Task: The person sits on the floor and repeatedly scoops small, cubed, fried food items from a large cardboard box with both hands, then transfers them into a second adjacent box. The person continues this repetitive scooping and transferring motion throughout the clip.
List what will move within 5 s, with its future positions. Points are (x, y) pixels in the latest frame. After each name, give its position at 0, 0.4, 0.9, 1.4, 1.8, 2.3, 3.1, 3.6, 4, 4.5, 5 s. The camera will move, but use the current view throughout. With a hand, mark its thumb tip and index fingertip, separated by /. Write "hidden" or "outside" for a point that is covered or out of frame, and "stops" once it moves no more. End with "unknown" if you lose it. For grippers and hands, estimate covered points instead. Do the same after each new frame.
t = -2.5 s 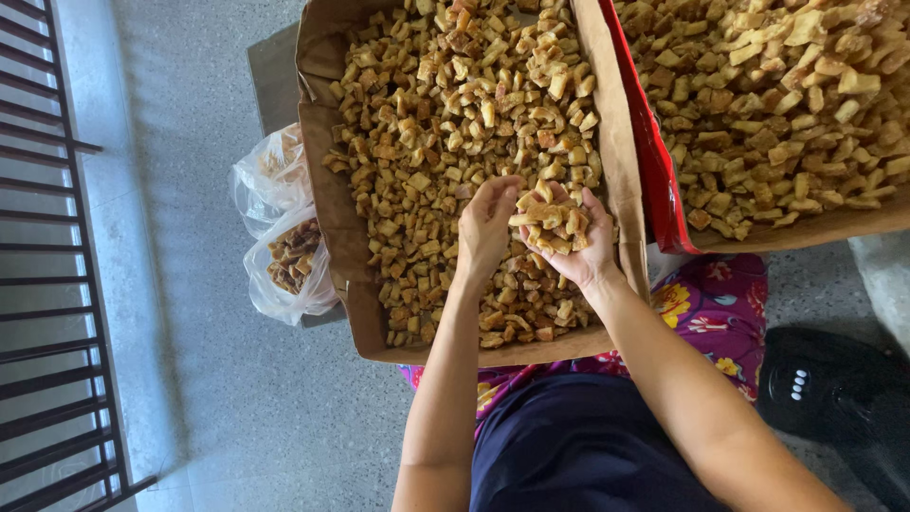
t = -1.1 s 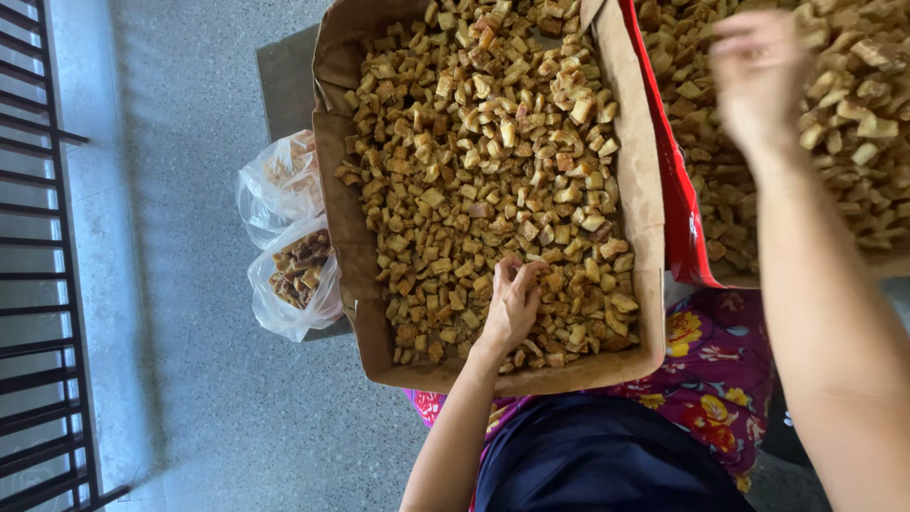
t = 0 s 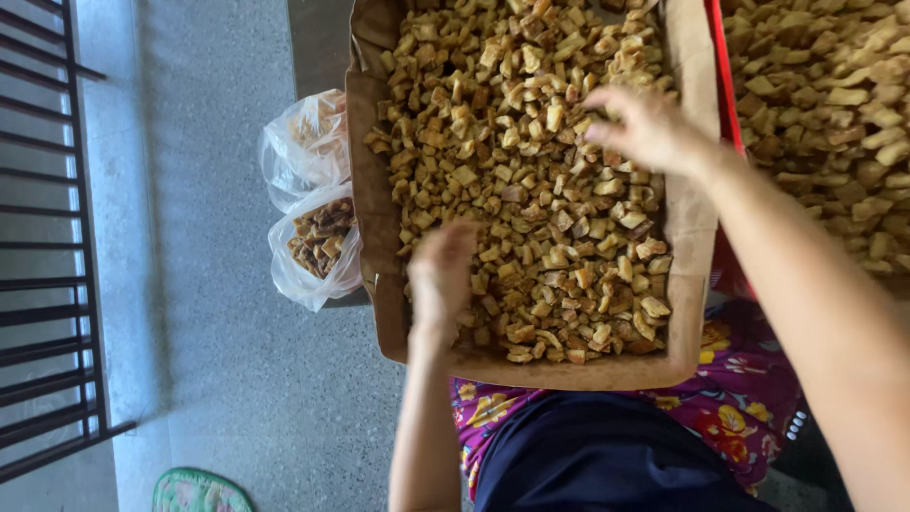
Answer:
handful of fried cubes: hidden hidden hidden (608, 239) (622, 244) (591, 254) (590, 264) (591, 259) (599, 273) stops
left hand: (464, 241)/(469, 231) (326, 250)/(313, 235) (458, 151)/(420, 120) (553, 233)/(537, 213) (580, 294)/(573, 243) (575, 259)/(568, 233) (555, 256)/(562, 250) (572, 264)/(567, 240) (612, 282)/(602, 250) (596, 263)/(593, 257) (577, 260)/(594, 279)
right hand: (594, 134)/(593, 107) (587, 124)/(600, 89) (561, 299)/(537, 284) (597, 256)/(601, 220) (647, 242)/(631, 210) (631, 254)/(615, 237) (617, 268)/(600, 247) (620, 257)/(608, 241) (627, 242)/(607, 230) (646, 243)/(614, 247) (632, 250)/(597, 247)

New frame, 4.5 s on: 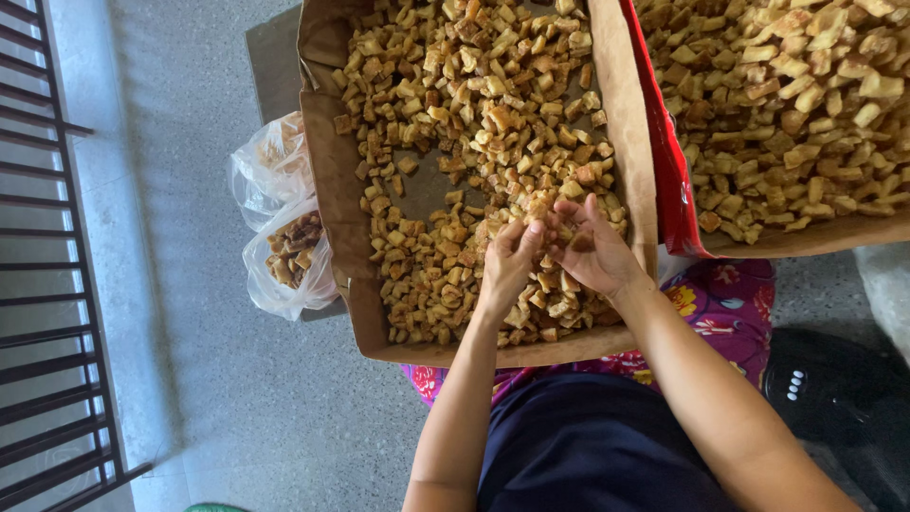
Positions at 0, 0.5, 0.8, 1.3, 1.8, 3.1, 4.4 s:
handful of fried cubes: (557, 228) (554, 233) (555, 234) (537, 240) (548, 237) (544, 240) (544, 231)
left hand: (542, 227)/(544, 224) (526, 227)/(546, 244) (530, 231)/(554, 240) (509, 221)/(534, 226) (523, 234)/(536, 223) (533, 241)/(534, 237) (539, 217)/(540, 221)
right hand: (590, 204)/(563, 212) (574, 210)/(544, 214) (575, 202)/(561, 216) (562, 225)/(540, 223) (576, 214)/(557, 216) (552, 232)/(540, 228) (552, 233)/(542, 234)

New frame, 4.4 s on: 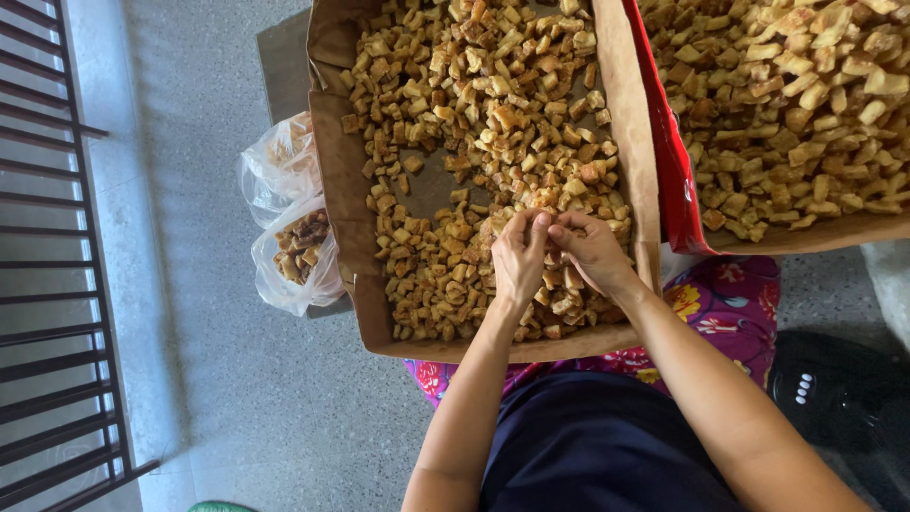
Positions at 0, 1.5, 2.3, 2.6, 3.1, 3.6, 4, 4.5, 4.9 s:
handful of fried cubes: (547, 228) (574, 215) hidden hidden hidden hidden hidden hidden hidden
left hand: (542, 214)/(543, 219) (543, 208)/(541, 184) (538, 265)/(488, 199) (526, 253)/(510, 212) (485, 205)/(512, 197) (546, 214)/(532, 202) (507, 209)/(519, 206) (526, 218)/(536, 209) (525, 208)/(541, 212)
right hand: (555, 230)/(545, 231) (615, 182)/(563, 187) (792, 0)/outside (569, 195)/(562, 183) (582, 189)/(555, 181) (570, 202)/(547, 181) (554, 224)/(536, 200) (552, 222)/(539, 222) (549, 222)/(539, 225)

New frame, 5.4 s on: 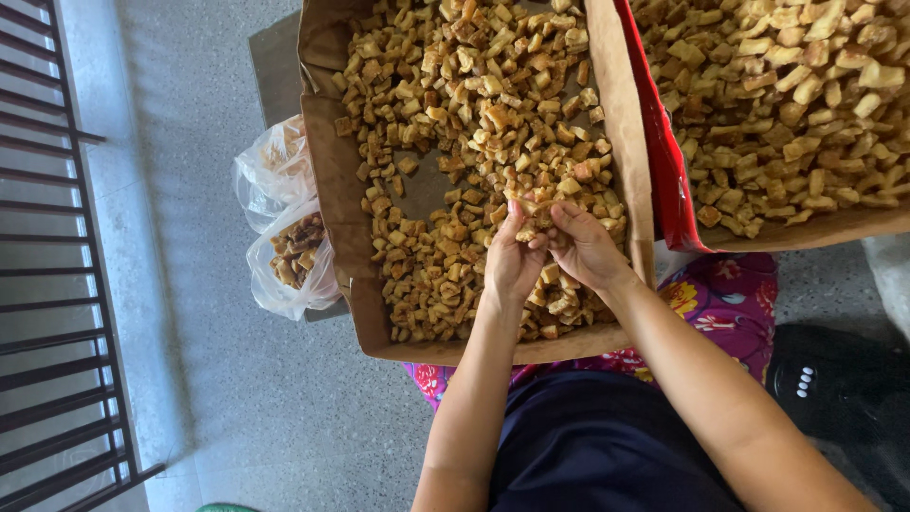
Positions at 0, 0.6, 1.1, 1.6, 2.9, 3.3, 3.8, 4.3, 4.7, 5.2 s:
handful of fried cubes: (537, 225) (568, 225) (605, 199) (578, 203) (573, 200) (570, 200) (549, 216) (569, 211) (576, 222) (574, 212)
left hand: (501, 206)/(527, 197) (542, 207)/(561, 190) (557, 230)/(534, 182) (520, 233)/(511, 198) (542, 278)/(526, 234) (502, 238)/(500, 216) (527, 198)/(529, 214) (546, 211)/(555, 207) (572, 205)/(575, 183) (476, 218)/(479, 207)
right hand: (558, 203)/(545, 213) (605, 174)/(562, 178) (642, 163)/(617, 159) (615, 164)/(578, 169) (589, 181)/(576, 166) (597, 178)/(574, 170) (570, 202)/(545, 192) (594, 178)/(564, 181) (608, 179)/(553, 184) (600, 171)/(571, 174)

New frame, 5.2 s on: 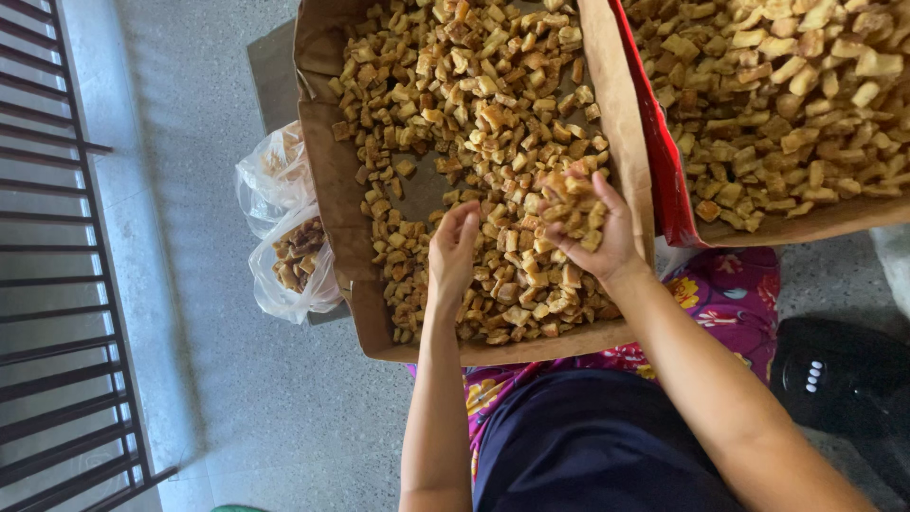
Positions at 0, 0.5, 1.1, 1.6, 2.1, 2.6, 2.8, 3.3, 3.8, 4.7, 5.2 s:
handful of fried cubes: (574, 210) (817, 11) hidden hidden hidden hidden hidden hidden hidden hidden hidden
handful of fried cubes: hidden hidden (507, 226) (558, 214) (568, 221) (569, 217) (583, 206) (584, 205) (571, 216) (577, 223) (576, 221)
left hand: (476, 217)/(479, 206) (590, 300)/(568, 219) (510, 237)/(507, 206) (535, 190)/(546, 175) (550, 198)/(562, 189) (505, 201)/(510, 187) (539, 256)/(525, 221) (507, 252)/(503, 219) (530, 217)/(536, 185) (564, 227)/(561, 195) (549, 205)/(561, 174)
right hand: (600, 169)/(571, 172) outside (589, 180)/(563, 182) (601, 175)/(549, 181) (604, 179)/(550, 181) (610, 173)/(564, 174) (626, 168)/(583, 166) (614, 173)/(582, 164) (610, 175)/(564, 171) (607, 172)/(558, 173) (604, 179)/(548, 182)

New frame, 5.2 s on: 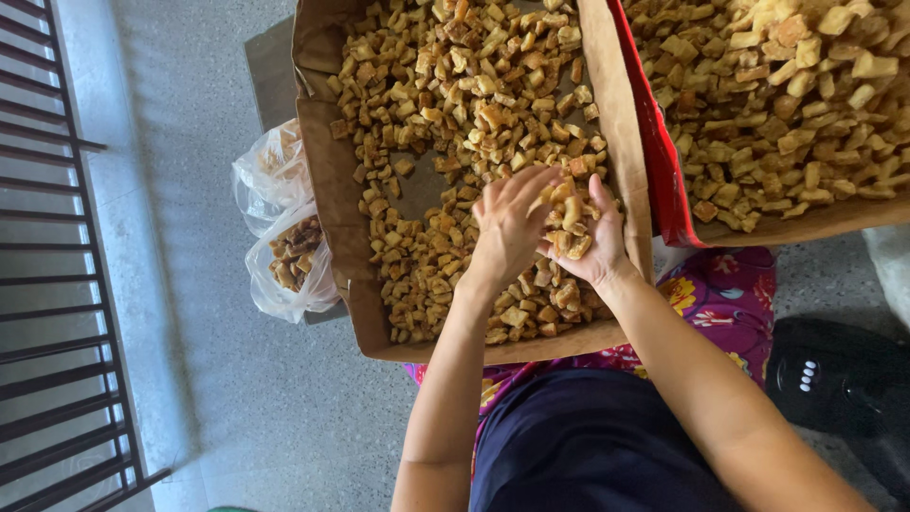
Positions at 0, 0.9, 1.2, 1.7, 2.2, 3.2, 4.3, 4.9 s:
handful of fried cubes: hidden hidden hidden hidden hidden (474, 228) (538, 202) (546, 201)
left hand: (543, 203)/(555, 171) (508, 295)/(451, 247) (520, 295)/(463, 237) (535, 365)/(473, 296) (524, 327)/(465, 262) (488, 230)/(474, 212) (510, 170)/(520, 144) (528, 224)/(517, 202)
right hand: (598, 177)/(542, 180) (780, 63)/outside (732, 154)/(850, 37) outside (657, 135)/(684, 44) (723, 89)/(723, 69) (556, 174)/(528, 164) (583, 163)/(537, 165)

